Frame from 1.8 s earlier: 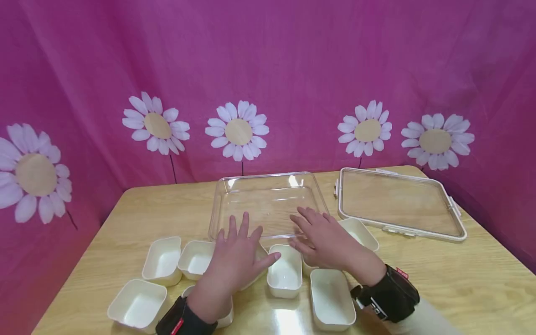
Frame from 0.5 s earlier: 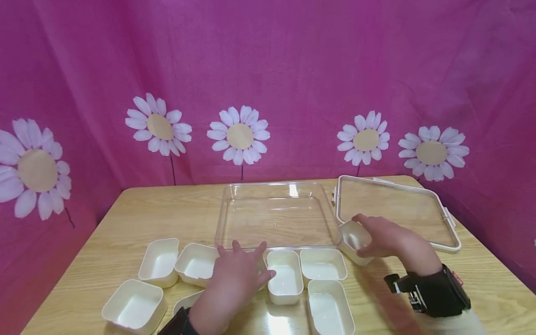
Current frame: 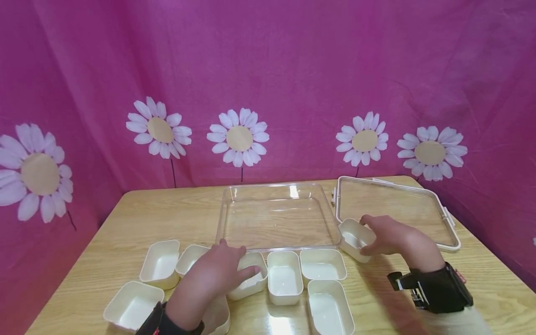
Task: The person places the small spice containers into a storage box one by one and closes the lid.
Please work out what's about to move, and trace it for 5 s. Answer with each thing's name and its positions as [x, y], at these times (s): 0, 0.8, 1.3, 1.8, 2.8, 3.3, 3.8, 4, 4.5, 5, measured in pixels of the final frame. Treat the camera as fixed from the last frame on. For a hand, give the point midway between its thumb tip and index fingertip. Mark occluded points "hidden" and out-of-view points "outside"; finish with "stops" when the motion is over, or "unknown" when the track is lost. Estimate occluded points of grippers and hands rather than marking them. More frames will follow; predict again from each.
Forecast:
small cream spice container: [357, 240] [353, 207] [312, 197] [277, 193] [263, 202] [258, 201] [255, 201] [252, 201] [246, 200] [243, 200]
right hand: [361, 237] [360, 210] [327, 211] [295, 200] [277, 206] [273, 205] [271, 202] [271, 201] [268, 201] [264, 204]

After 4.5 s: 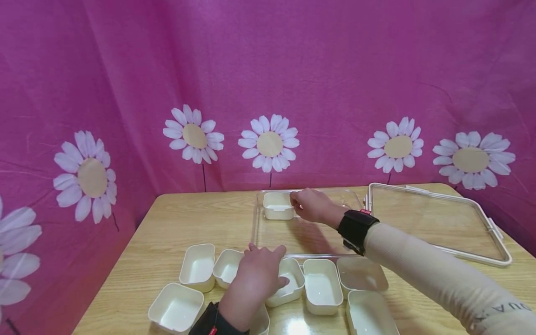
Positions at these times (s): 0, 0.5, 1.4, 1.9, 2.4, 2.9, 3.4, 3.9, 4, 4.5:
small cream spice container: [279, 206] [275, 206] [266, 206] [272, 208] stops
small cream spice container: [363, 275] [363, 275] [363, 275] [363, 275] [363, 275] [366, 276] [373, 274] stops
right hand: [299, 206] [294, 210] [287, 212] [307, 206] [362, 242] [379, 262] [386, 273] [396, 283] stops

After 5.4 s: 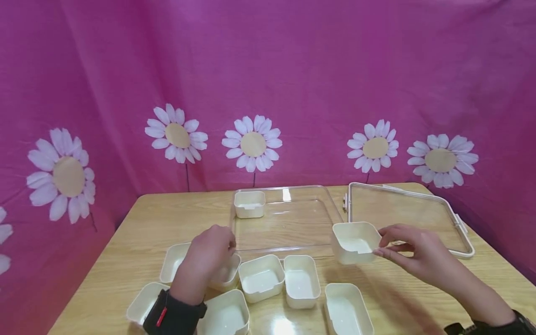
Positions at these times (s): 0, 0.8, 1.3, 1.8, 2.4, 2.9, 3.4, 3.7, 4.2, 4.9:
small cream spice container: [356, 242] [312, 199] [300, 204] [298, 215] [297, 221] [295, 220] [293, 215] [291, 214] [287, 211] [284, 207]
left hand: [237, 249] [246, 254] stops
right hand: [376, 248] [325, 205] [314, 211] [312, 218] [310, 222] [314, 224] [312, 221] [309, 220] [307, 221] [301, 219]

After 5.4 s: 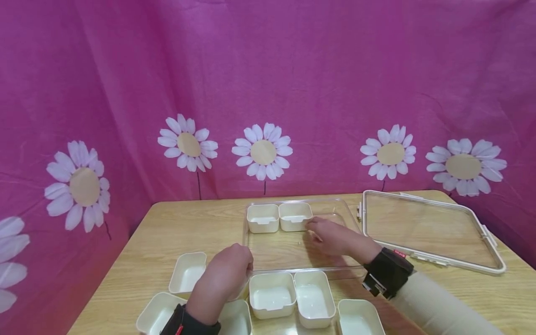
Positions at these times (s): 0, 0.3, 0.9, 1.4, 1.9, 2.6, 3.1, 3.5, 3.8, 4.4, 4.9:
small cream spice container: [360, 320] [360, 320] [360, 320] [363, 325] [368, 301] [367, 293] [367, 293] [368, 290] [360, 272] [340, 237] [345, 247]
right hand: [311, 231] [314, 228] [342, 291] [343, 289] [343, 291] [380, 270] [380, 272] [374, 263] [369, 248] [359, 238] [351, 246]

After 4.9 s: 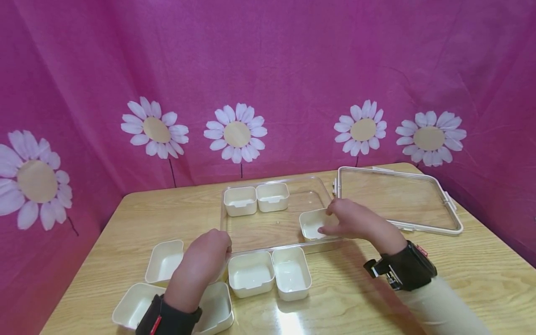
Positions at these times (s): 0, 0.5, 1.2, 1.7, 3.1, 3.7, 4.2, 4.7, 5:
small cream spice container: [319, 225] [318, 224] [311, 214] [310, 208] [306, 195] [305, 194] [303, 193] stops
right hand: [325, 223] [329, 222] [328, 218] [324, 212] [324, 202] [324, 202] [318, 201] stops

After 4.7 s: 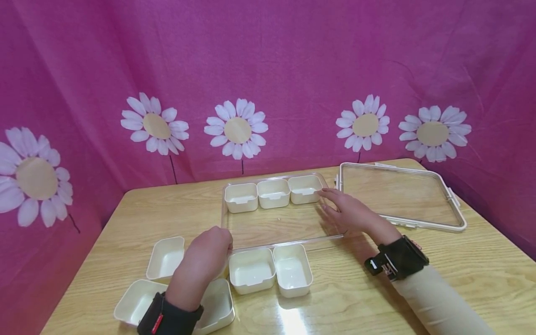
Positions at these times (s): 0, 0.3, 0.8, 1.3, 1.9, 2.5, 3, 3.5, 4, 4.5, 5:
small cream spice container: [293, 270] [293, 270] [293, 270] [293, 270] [301, 270] [305, 269] [308, 268] [308, 268] [306, 263] [301, 238] [296, 225]
left hand: [235, 250] [235, 250] [236, 250] [235, 250] [235, 250] [235, 250] [236, 250] [236, 250] [234, 252] [231, 251] [235, 239]
right hand: [319, 198] [319, 200] [318, 201] [297, 257] [319, 275] [320, 273] [322, 270] [322, 268] [322, 260] [317, 239] [311, 228]

